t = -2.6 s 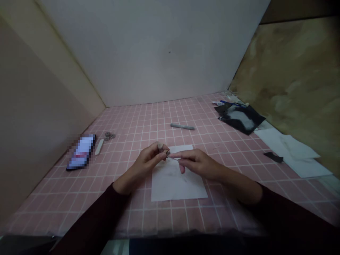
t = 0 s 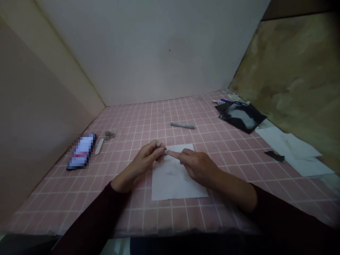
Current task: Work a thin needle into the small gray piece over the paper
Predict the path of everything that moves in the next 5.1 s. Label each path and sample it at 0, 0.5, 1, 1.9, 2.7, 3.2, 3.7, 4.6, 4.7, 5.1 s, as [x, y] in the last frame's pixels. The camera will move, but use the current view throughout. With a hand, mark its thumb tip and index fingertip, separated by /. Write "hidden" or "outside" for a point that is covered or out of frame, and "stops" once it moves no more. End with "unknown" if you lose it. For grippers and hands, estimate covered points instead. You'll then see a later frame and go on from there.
left hand: [164, 149]/[165, 152] [165, 150]/[166, 153] [166, 152]/[166, 151] [167, 155]/[168, 152] [162, 143]/[166, 148] [164, 145]/[168, 149] [166, 154]/[166, 149] [168, 156]/[168, 153] stops

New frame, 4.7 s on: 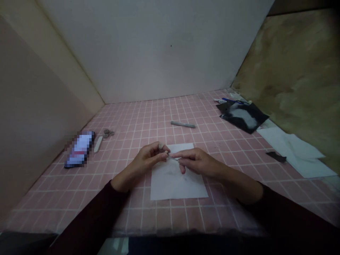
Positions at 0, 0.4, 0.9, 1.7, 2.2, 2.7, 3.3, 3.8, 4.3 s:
small gray piece: [164, 149] [163, 148] [162, 148] [162, 148] [162, 147] [161, 147] [162, 146] [161, 145] [159, 143]
left hand: [168, 155]/[168, 153] [168, 156]/[168, 151] [167, 154]/[166, 151] [167, 155]/[167, 151] [166, 154]/[167, 150] [167, 154]/[167, 150] [167, 154]/[167, 147] [167, 153]/[166, 145] [163, 146]/[161, 142]

